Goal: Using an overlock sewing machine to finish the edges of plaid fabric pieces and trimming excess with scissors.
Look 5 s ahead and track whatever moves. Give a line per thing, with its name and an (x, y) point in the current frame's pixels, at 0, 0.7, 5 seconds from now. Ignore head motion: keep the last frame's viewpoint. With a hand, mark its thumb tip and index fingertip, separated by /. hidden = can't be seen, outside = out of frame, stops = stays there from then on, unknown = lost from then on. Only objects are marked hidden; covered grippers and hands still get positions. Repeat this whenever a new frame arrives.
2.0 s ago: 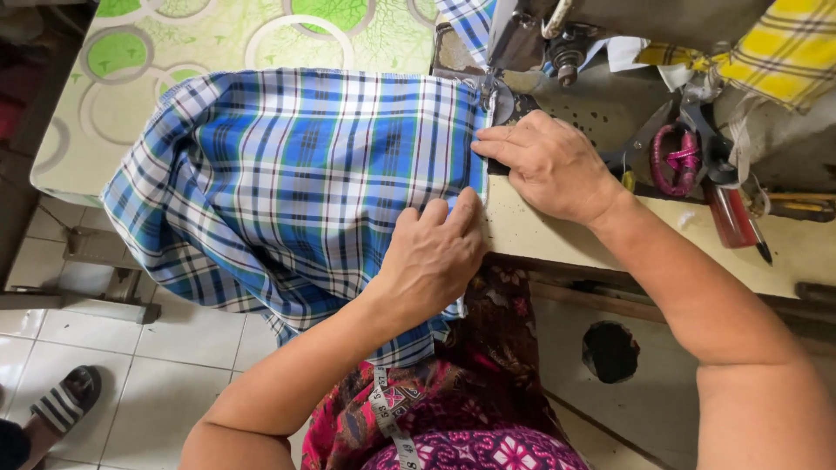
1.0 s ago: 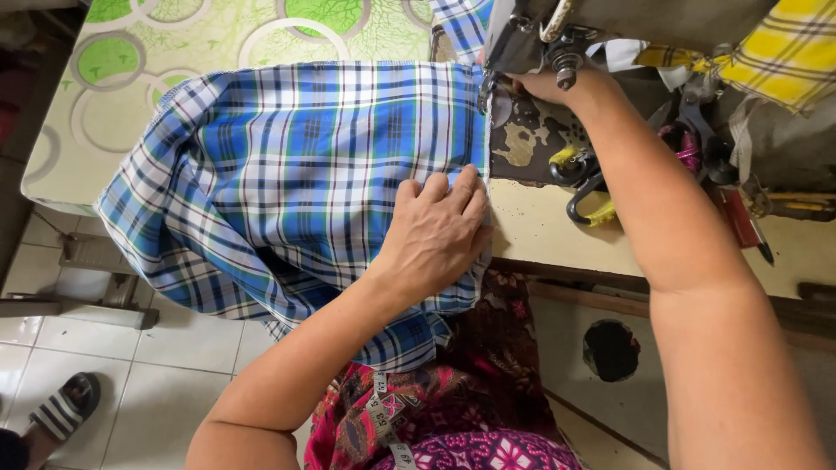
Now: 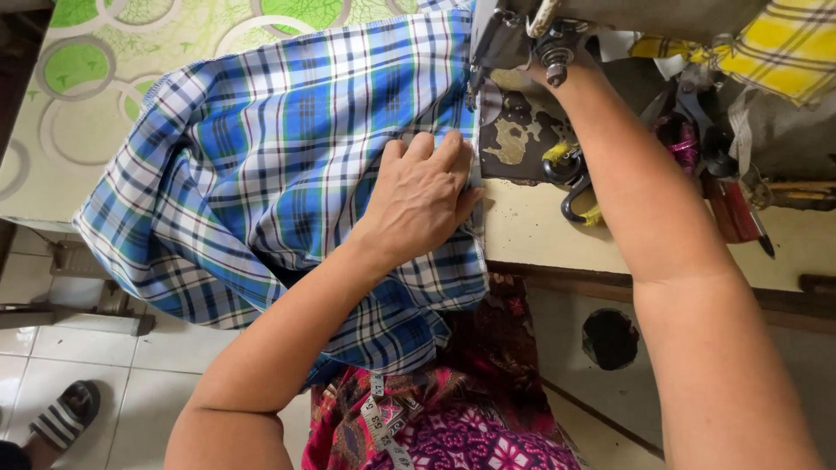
blue plaid fabric garment: (285, 183) (292, 171) (261, 238)
left hand: (474, 191)/(462, 148) (479, 182)/(467, 126) (329, 112)/(313, 76)
right hand: (506, 68)/(514, 57) (532, 94)/(548, 85) (828, 218)/outside

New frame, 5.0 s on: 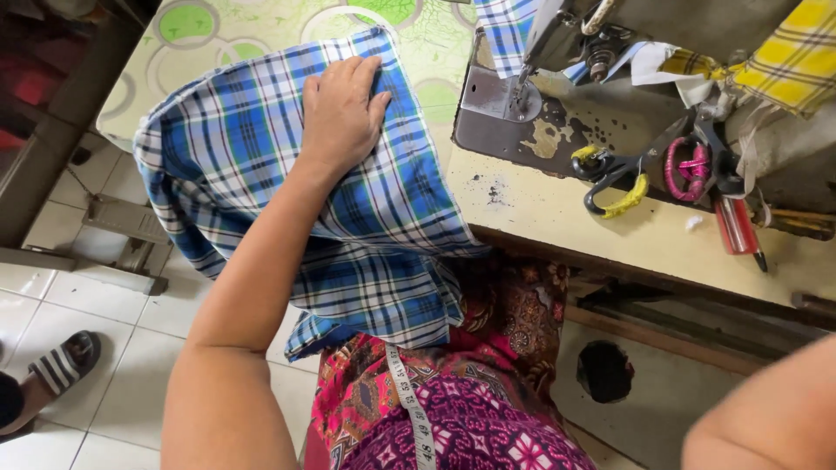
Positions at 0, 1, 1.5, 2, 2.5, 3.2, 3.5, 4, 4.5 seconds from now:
blue plaid fabric garment: (307, 196) (307, 184) (306, 183) (321, 181) (310, 183) (336, 203) (348, 213) (342, 204) (336, 199)
scissors with yellow-wrapped black handles: (624, 172) (628, 175) (631, 156) (425, 205) (389, 194) (326, 124) (327, 132) (334, 113) (337, 101)
left hand: (387, 95)/(379, 62) (629, 184)/(615, 169) (623, 173)/(615, 174) (449, 231)/(448, 196) (412, 199)/(418, 203) (358, 125)/(355, 108) (352, 136)/(353, 130) (352, 120)/(359, 120) (359, 107)/(364, 112)
right hand: (819, 255)/(831, 223) (407, 136)/(442, 130) (405, 132)/(443, 124) (408, 135)/(449, 117) (415, 133)/(451, 119) (401, 122)/(427, 91) (393, 36)/(398, 40) (409, 4)/(415, 15) outside/(424, 15)

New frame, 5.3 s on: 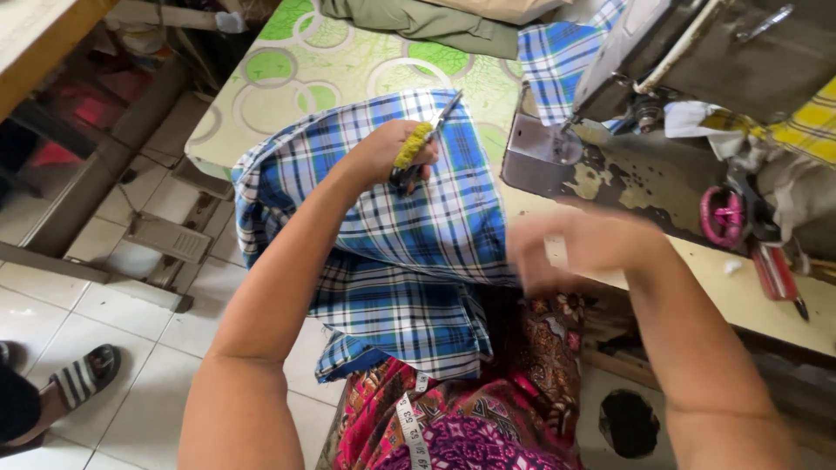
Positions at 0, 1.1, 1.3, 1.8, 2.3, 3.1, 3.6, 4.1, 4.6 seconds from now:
blue plaid fabric garment: (385, 235) (385, 235) (385, 235) (413, 234) (405, 228) (394, 214) (394, 214) (394, 214) (389, 205)
scissors with yellow-wrapped black handles: (418, 146) (679, 228) (703, 232) (692, 215) stops
left hand: (438, 157)/(435, 160) (660, 213)/(652, 219) (679, 235)/(674, 228) (456, 131)/(434, 102) (446, 129)/(434, 86) (540, 153)/(538, 145) (568, 183)/(572, 158) (567, 170)/(553, 149) (505, 99)/(500, 88)
right hand: (528, 278)/(517, 286) (426, 260)/(428, 210) (430, 264)/(435, 210) (458, 272)/(457, 222) (502, 201)/(513, 155) (593, 161)/(599, 170) (582, 183)/(594, 188) (589, 111)/(593, 120) (741, 286)/(751, 268)

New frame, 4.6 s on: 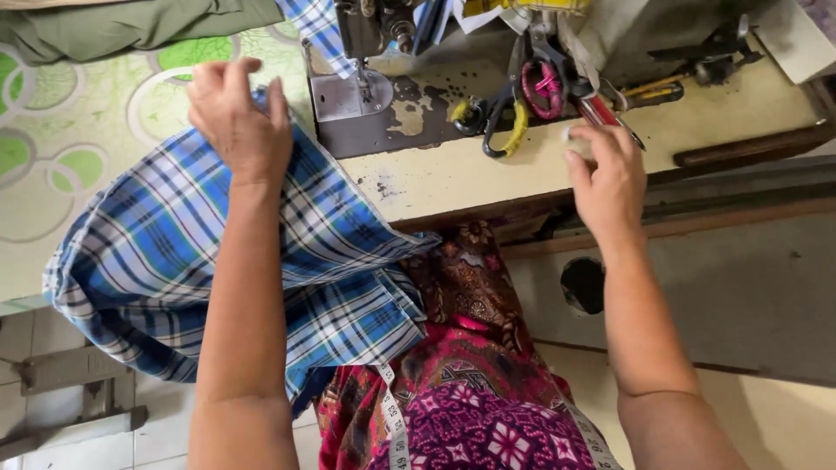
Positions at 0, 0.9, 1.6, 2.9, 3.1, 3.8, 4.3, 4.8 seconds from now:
blue plaid fabric garment: (216, 248) (249, 282) (251, 301) (350, 346) (378, 359) (367, 341) (313, 316) (321, 261)
left hand: (272, 77)/(257, 69) (260, 92)/(248, 106) (6, 237)/(6, 228) (516, 426)/(512, 398) (402, 323)/(359, 271) (295, 301)/(291, 288) (183, 252)/(173, 234) (146, 110)/(73, 54)
right hand: (574, 154)/(574, 133) (466, 280)/(470, 229) (411, 279)/(380, 251) (411, 295)/(413, 282) (411, 300)/(411, 285) (385, 264)/(390, 246) (386, 308)/(354, 286) (344, 170)/(353, 171)

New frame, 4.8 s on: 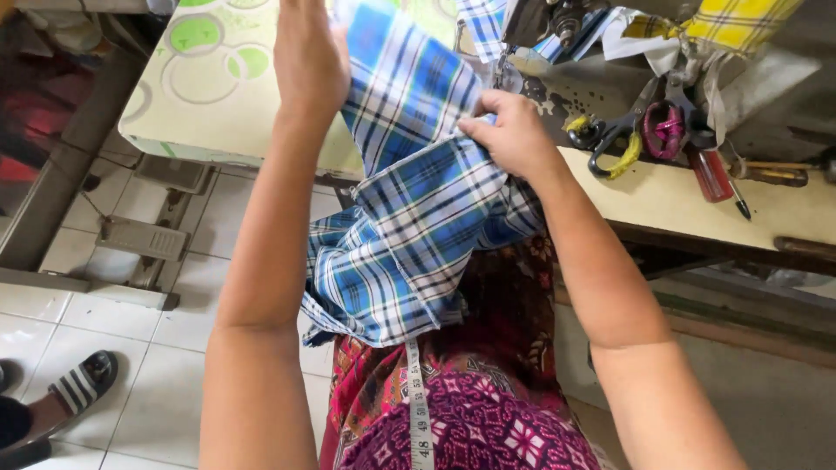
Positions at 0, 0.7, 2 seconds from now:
blue plaid fabric garment: (411, 196) (425, 204) (456, 211)
left hand: (330, 20)/outside (455, 136)/(454, 122) (500, 136)/(499, 116)
right hand: (463, 125)/(470, 129) (517, 153)/(510, 146) (516, 130)/(512, 88)

